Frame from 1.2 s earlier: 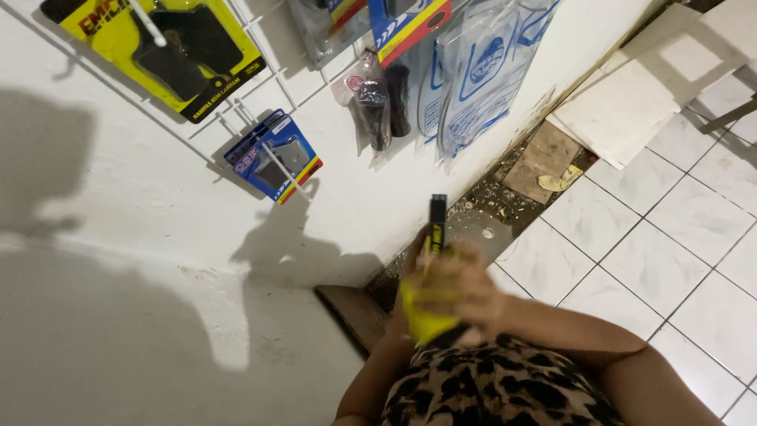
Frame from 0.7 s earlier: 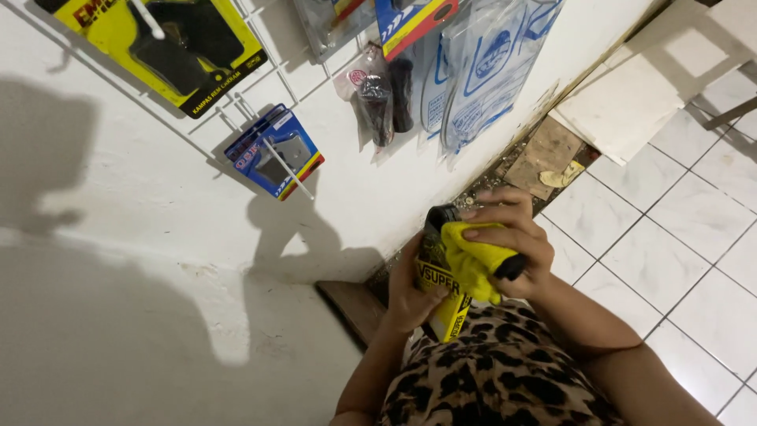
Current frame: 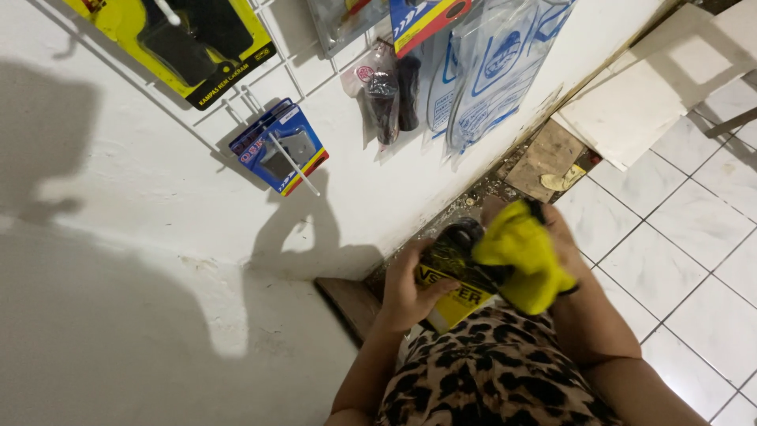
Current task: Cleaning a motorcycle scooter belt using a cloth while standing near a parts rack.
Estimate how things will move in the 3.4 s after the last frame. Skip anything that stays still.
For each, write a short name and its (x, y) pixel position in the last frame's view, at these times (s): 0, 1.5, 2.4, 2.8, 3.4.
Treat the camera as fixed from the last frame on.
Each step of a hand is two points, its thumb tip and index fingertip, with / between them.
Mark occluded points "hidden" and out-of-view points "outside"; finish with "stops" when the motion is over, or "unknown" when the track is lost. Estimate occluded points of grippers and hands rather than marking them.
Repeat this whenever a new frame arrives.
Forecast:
scooter belt in yellow-black sleeve: (455, 282) (434, 302) (438, 283) (417, 268) (439, 299)
yellow cloth with black trim: (524, 256) (478, 253) (471, 227) (473, 211) (445, 242)
left hand: (467, 280)/(437, 235) (442, 271)/(451, 291) (426, 266)/(453, 288) (411, 260)/(447, 258) (460, 275)/(459, 270)
right hand: (526, 217)/(499, 224) (490, 239)/(469, 245) (475, 226)/(455, 199) (484, 208)/(472, 183) (461, 297)/(429, 256)

